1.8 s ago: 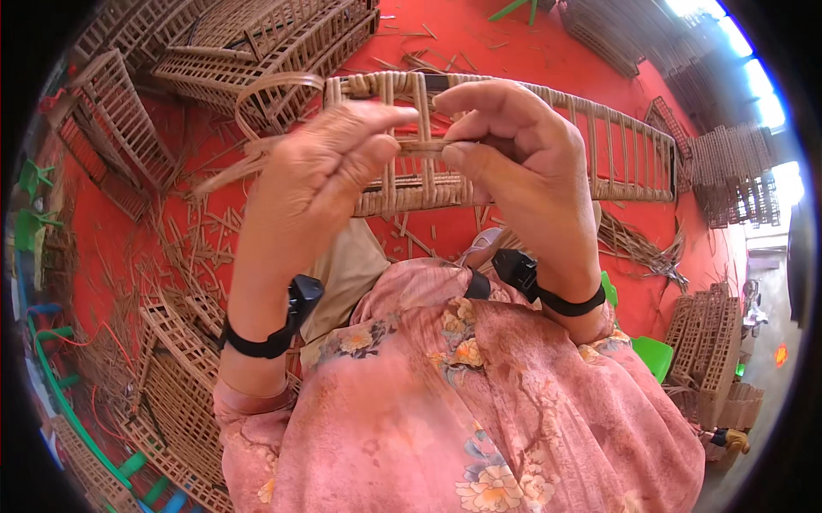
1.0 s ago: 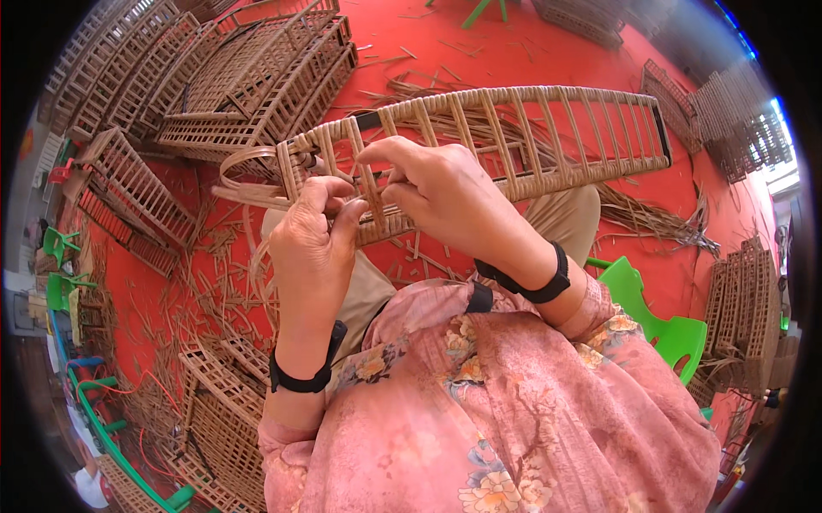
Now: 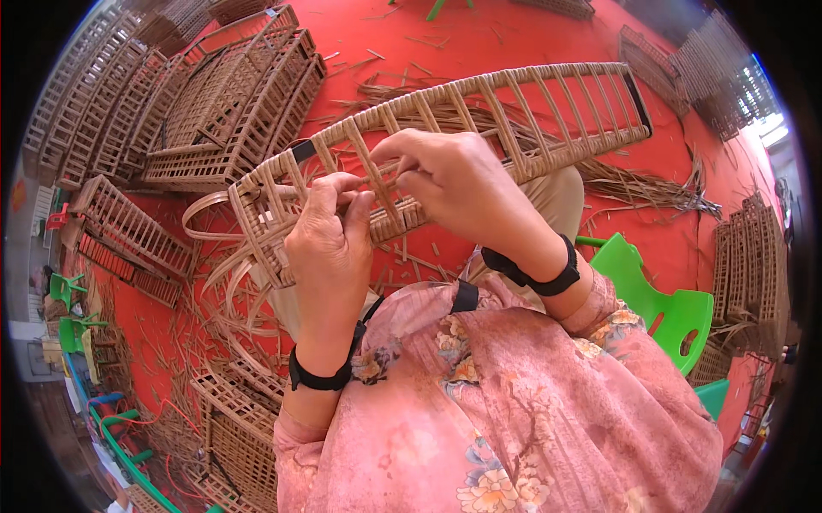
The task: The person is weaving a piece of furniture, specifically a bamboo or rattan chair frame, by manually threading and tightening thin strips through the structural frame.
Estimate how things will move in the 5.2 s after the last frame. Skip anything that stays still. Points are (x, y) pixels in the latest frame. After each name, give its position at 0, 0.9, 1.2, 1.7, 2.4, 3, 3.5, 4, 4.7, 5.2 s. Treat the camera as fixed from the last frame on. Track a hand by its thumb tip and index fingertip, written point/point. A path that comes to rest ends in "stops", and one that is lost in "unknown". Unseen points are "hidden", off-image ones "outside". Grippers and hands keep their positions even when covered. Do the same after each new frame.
woven rattan chair frame: (434, 154) (466, 150) (479, 151) (478, 152) (480, 149) (476, 154) (488, 156) (448, 177) (457, 126) (396, 142)
thin rattan weaving strips: (370, 190) (439, 166) (505, 134) (462, 132) (483, 133) (492, 137) (501, 160) (527, 143) (445, 120) (316, 139)
left hand: (366, 196)/(352, 183) (430, 167)/(420, 147) (487, 149)/(480, 127) (448, 139)/(435, 126) (471, 145)/(468, 135) (487, 144)/(486, 132) (505, 151)/(509, 138) (525, 166)/(514, 136) (348, 204)/(380, 175) (231, 196)/(246, 167)
right hand: (410, 174)/(383, 150) (478, 149)/(458, 124) (538, 120)/(535, 87) (501, 139)/(502, 86) (504, 143)/(502, 91) (503, 139)/(498, 97) (532, 141)/(513, 104) (545, 141)/(527, 112) (503, 93)/(491, 73) (387, 128)/(381, 106)

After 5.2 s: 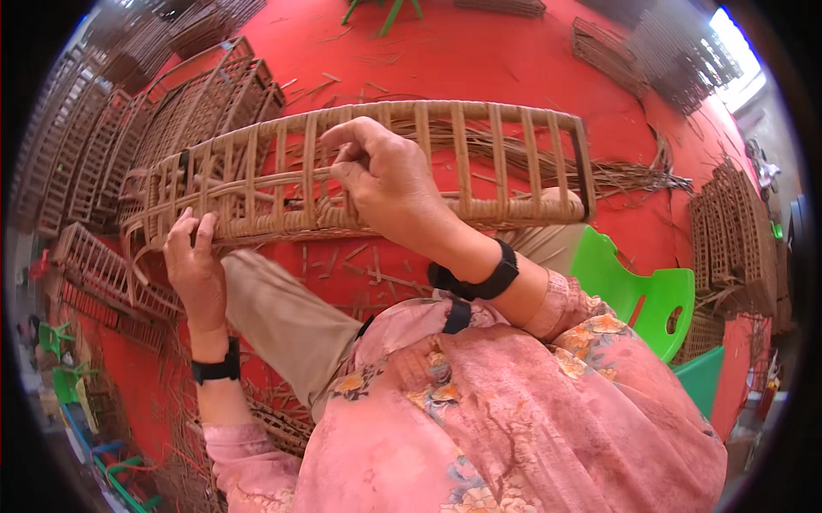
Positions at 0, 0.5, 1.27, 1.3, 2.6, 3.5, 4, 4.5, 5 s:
woven rattan chair frame: (353, 173) (340, 183) (341, 177) (342, 177) (355, 176) (365, 172) (392, 165) (395, 162) (327, 179)
thin rattan weaving strips: (276, 180) (320, 177) (311, 191) (315, 190) (402, 166) (470, 168) (539, 157) (534, 152) (349, 179)
left hand: (202, 242)/(212, 212) (204, 238)/(209, 204) (286, 194)/(276, 179) (293, 195)/(285, 181) (405, 167)/(395, 144) (472, 164)/(463, 147) (521, 154)/(517, 140) (517, 153)/(508, 140) (555, 174)/(550, 146)
right hand: (342, 163)/(334, 141) (438, 153)/(431, 118) (371, 163)/(352, 127) (368, 163)/(350, 128) (433, 157)/(414, 133) (507, 156)/(496, 122) (558, 153)/(572, 116) (543, 160)/(559, 118) (562, 157)/(546, 161)

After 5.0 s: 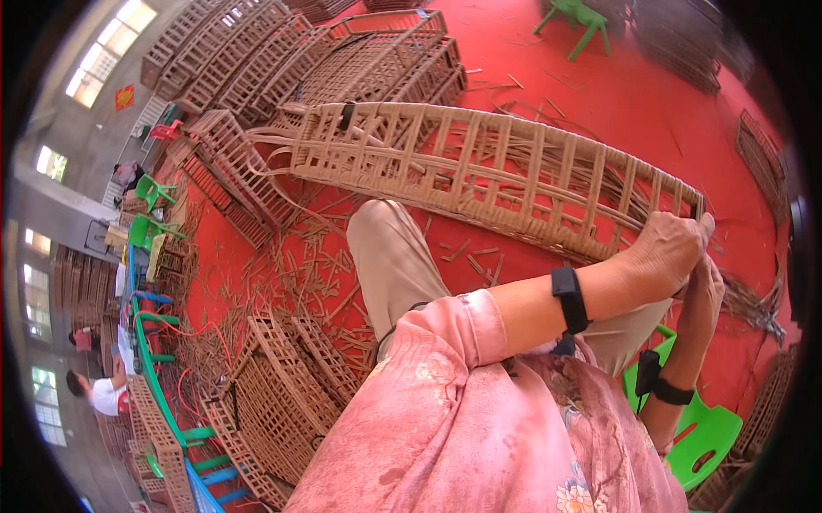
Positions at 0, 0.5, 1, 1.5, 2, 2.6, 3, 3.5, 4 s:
woven rattan chair frame: (495, 173) (481, 171) (492, 179) (489, 178) (497, 175) (525, 195) (538, 197) (533, 193) (541, 191)
thin rattan weaving strips: (514, 182) (488, 173) (492, 179) (465, 174) (463, 175) (551, 206) (571, 206) (568, 203) (563, 199)
left hand: (686, 261)/(691, 232) (690, 267)/(695, 243) (287, 149)/(283, 149) (265, 163)/(268, 161) (252, 182)/(242, 161) (240, 185)/(238, 170) (237, 186)/(237, 169) (303, 145)/(297, 125) (666, 245)/(688, 215)
right hand: (697, 247)/(682, 245) (720, 256)/(708, 257) (735, 263)/(725, 268) (741, 264)/(737, 259) (743, 265)/(737, 266) (752, 238)/(739, 237) (739, 257)/(732, 250) (698, 248)/(684, 241) (692, 241)/(673, 238)

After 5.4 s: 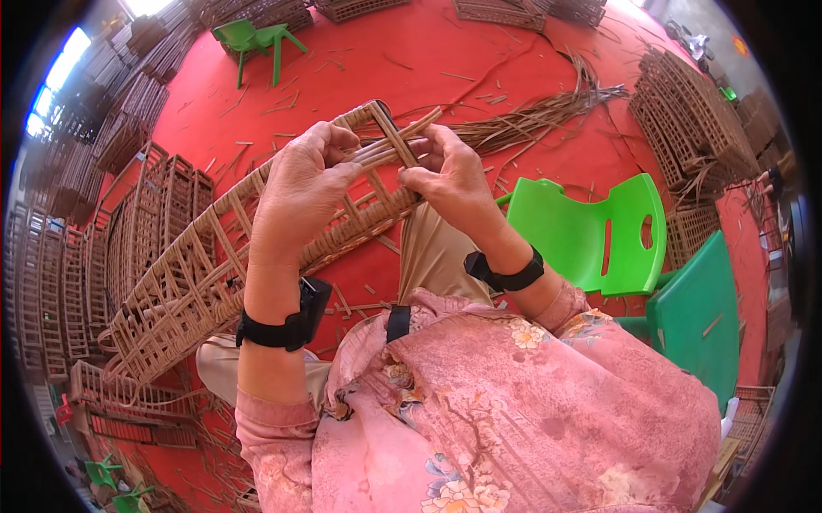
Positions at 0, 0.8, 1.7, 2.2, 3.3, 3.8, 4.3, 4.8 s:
woven rattan chair frame: (263, 237) (258, 244) (234, 265) (261, 253) (272, 242) (276, 235) (274, 241) (227, 271)
thin rattan weaving strips: (372, 154) (372, 157) (244, 258) (261, 253) (226, 282) (229, 276) stops
left hand: (351, 169)/(352, 146) (361, 170)/(358, 155) (399, 150)/(392, 131) (130, 372)/(123, 374) (123, 395)/(126, 391) (132, 385)/(133, 377) (140, 390)/(142, 382) (122, 363)/(122, 356)
right hand: (402, 173)/(409, 137) (410, 170)/(443, 107) (461, 135)/(445, 130) (489, 119)/(484, 115) (504, 107)/(498, 105) (527, 101)/(522, 99) (517, 106)/(512, 104) (513, 107)/(507, 104)

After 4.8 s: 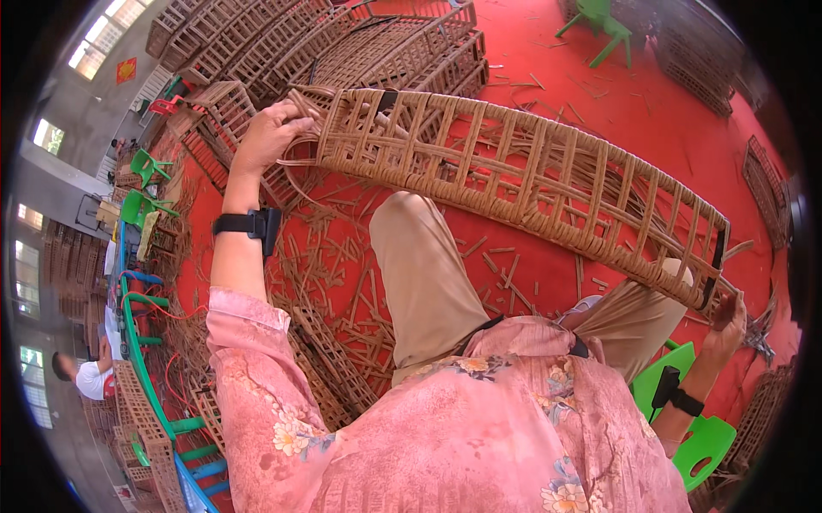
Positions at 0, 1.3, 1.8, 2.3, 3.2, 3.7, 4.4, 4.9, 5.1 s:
woven rattan chair frame: (520, 173) (546, 182) (561, 186) (582, 196) (522, 180) (552, 167) (511, 177) (499, 181) (491, 187)
thin rattan weaving strips: (520, 177) (544, 188) (563, 194) (585, 211) (521, 186) (557, 151) (511, 161) (510, 196) (501, 200)
left hand: (312, 119)/(315, 113) (419, 148)/(407, 145) (500, 185)/(491, 169) (536, 204)/(515, 179) (321, 157)/(321, 159) (329, 149)/(327, 133) (381, 214)/(347, 184) (380, 255)/(349, 220) (381, 258)/(348, 223)
right hand: (740, 300)/(738, 293) (738, 309)/(736, 304) (742, 308)/(739, 306) (754, 322)/(751, 321) (722, 309)/(712, 292) (735, 227)/(724, 216) (618, 157)/(635, 121) (394, 237)/(385, 218) (392, 249)/(387, 232)

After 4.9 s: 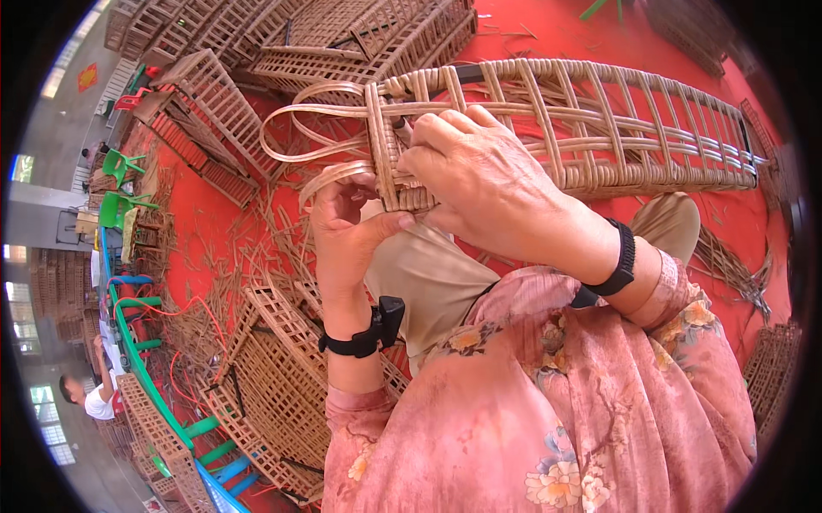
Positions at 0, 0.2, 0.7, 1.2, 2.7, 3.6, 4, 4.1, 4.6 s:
woven rattan chair frame: (552, 128) (546, 134) (558, 138) (577, 139) (609, 116) (627, 127) (649, 137) (653, 139) (661, 145)
thin rattan weaving strips: (565, 145) (558, 149) (587, 141) (593, 153) (606, 86) (633, 111) (651, 119) (655, 121) (666, 145)
left hand: (414, 217)/(370, 179) (414, 220)/(371, 182) (421, 212)/(385, 194) (453, 206)/(439, 171) (514, 110)/(525, 64) (547, 113)/(585, 90) (611, 160)/(637, 125) (619, 160)/(639, 129) (604, 170)/(626, 150)
right hand: (435, 194)/(423, 171) (435, 209)/(428, 189) (489, 213)/(476, 174) (486, 202)/(474, 178) (612, 121)/(613, 88) (644, 149)/(658, 128) (642, 173)/(657, 147) (644, 174)/(656, 150) (643, 192)/(653, 173)

